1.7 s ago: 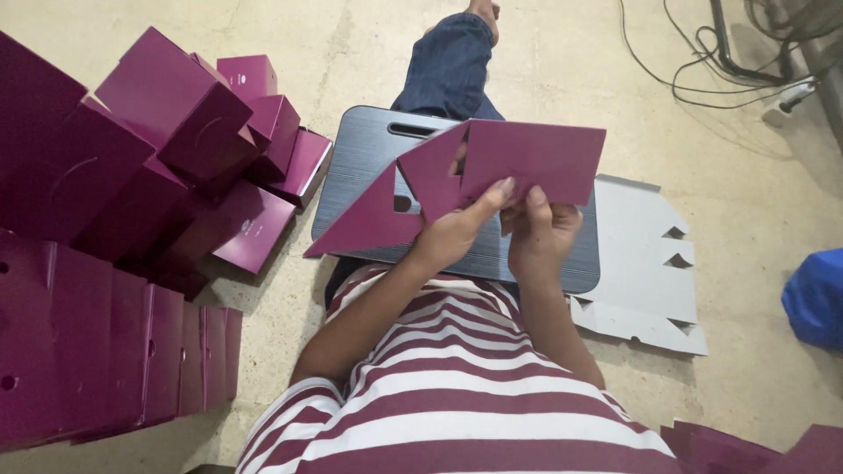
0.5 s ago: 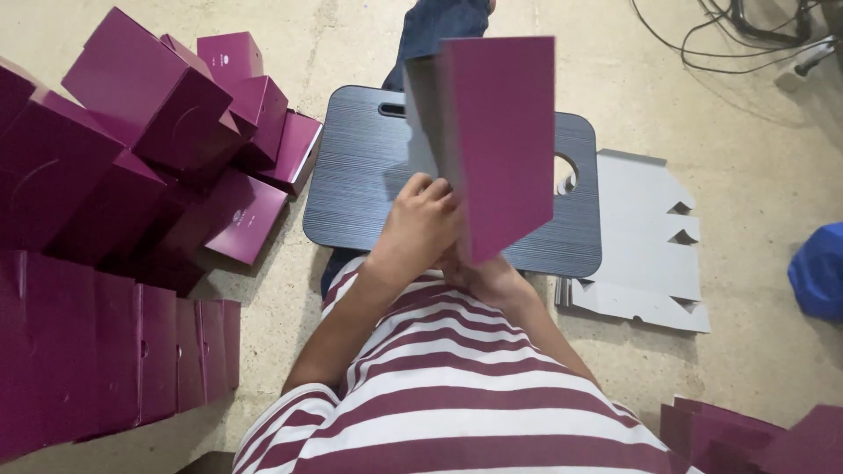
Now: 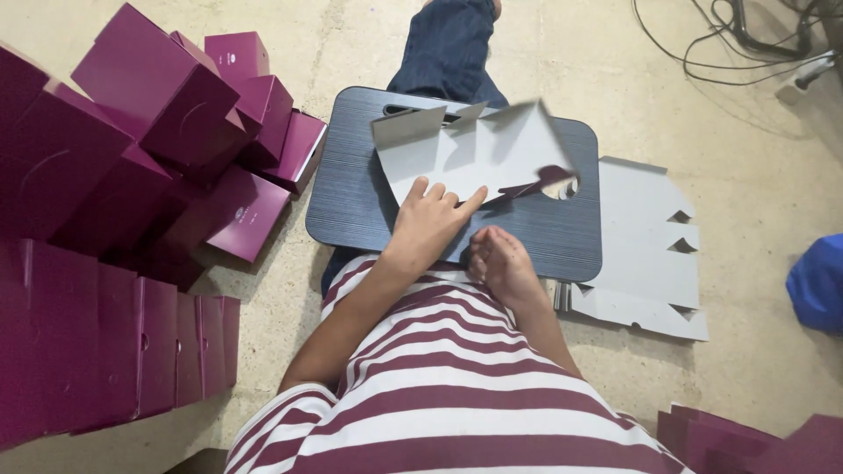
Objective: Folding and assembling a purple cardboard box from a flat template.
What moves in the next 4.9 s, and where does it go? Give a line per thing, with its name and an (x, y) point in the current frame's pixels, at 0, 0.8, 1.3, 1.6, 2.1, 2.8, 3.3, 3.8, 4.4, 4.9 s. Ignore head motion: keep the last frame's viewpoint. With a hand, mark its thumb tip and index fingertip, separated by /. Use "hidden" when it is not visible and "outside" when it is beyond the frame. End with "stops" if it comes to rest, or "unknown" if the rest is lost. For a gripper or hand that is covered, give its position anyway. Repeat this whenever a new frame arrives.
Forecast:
purple cardboard box: (472, 155) (469, 158) (502, 164) (493, 156) (467, 149) (488, 155) (488, 150) (486, 148) (484, 135) (485, 115)
left hand: (452, 210)/(485, 189) (425, 193)/(423, 192) (441, 188)/(446, 178) (450, 196)/(452, 185) (459, 199)/(460, 195) (460, 212)/(457, 205) (426, 107)/(445, 131) (420, 114)/(431, 128) (441, 105)/(435, 122) (465, 137)/(457, 114)
right hand: (488, 234)/(475, 240) (522, 204)/(525, 192) (532, 170)/(547, 153) (515, 169)/(529, 155) (489, 197)/(490, 182) (474, 209)/(522, 156) (466, 212)/(499, 165) (469, 212)/(499, 167) (483, 199)/(494, 168) (529, 182)/(548, 159)

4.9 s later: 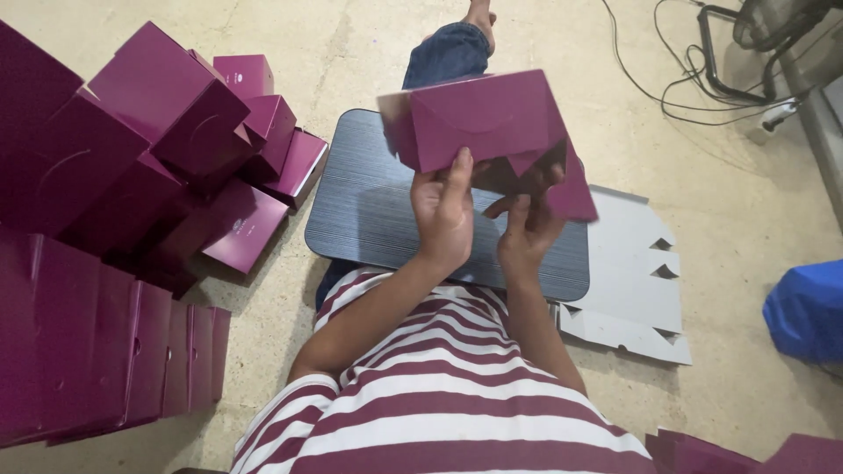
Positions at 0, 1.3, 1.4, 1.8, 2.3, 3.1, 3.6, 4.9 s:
purple cardboard box: (485, 136) (502, 162) (506, 163) (509, 171) (514, 157) (506, 205) (465, 196) (461, 196)
left hand: (467, 154)/(459, 133) (459, 182)/(461, 157) (465, 186)/(467, 161) (484, 200)/(480, 169) (504, 211)/(499, 185) (467, 220)/(473, 189) (413, 167)/(415, 146) (419, 168)/(417, 145)
right hand: (523, 199)/(541, 179) (526, 219)/(509, 241) (530, 218)/(517, 237) (536, 211)/(523, 227) (535, 195)/(544, 196) (455, 190)/(461, 186) (478, 202)/(487, 207) (519, 182)/(518, 170)

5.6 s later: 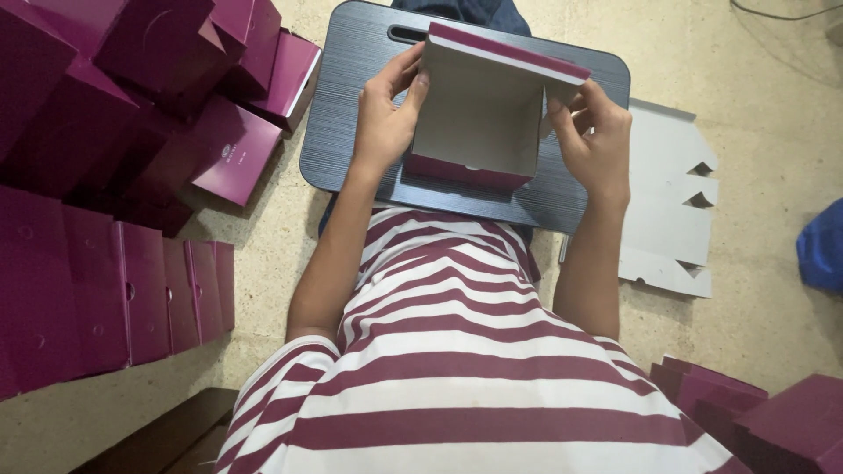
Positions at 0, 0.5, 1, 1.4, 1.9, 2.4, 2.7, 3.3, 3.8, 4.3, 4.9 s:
purple cardboard box: (481, 112) (481, 112) (481, 112) (481, 112) (480, 111) (480, 111) (481, 110) (481, 114) (485, 118) (485, 125) (483, 130)
left hand: (431, 72)/(427, 43) (427, 74)/(426, 43) (432, 74)/(428, 45) (431, 75)/(426, 45) (430, 70)/(427, 44) (424, 72)/(426, 45) (427, 70)/(427, 44) (428, 75)/(425, 48) (427, 133)/(430, 90) (429, 159)/(431, 102) (428, 151)/(432, 113)
right hand: (553, 98)/(556, 73) (553, 101)/(556, 81) (553, 103)/(556, 83) (552, 105)/(554, 85) (553, 106)/(555, 84) (551, 105)/(554, 85) (553, 107)/(554, 87) (550, 109)/(555, 83) (535, 136)/(549, 99) (529, 180)/(556, 117) (546, 173)/(545, 138)

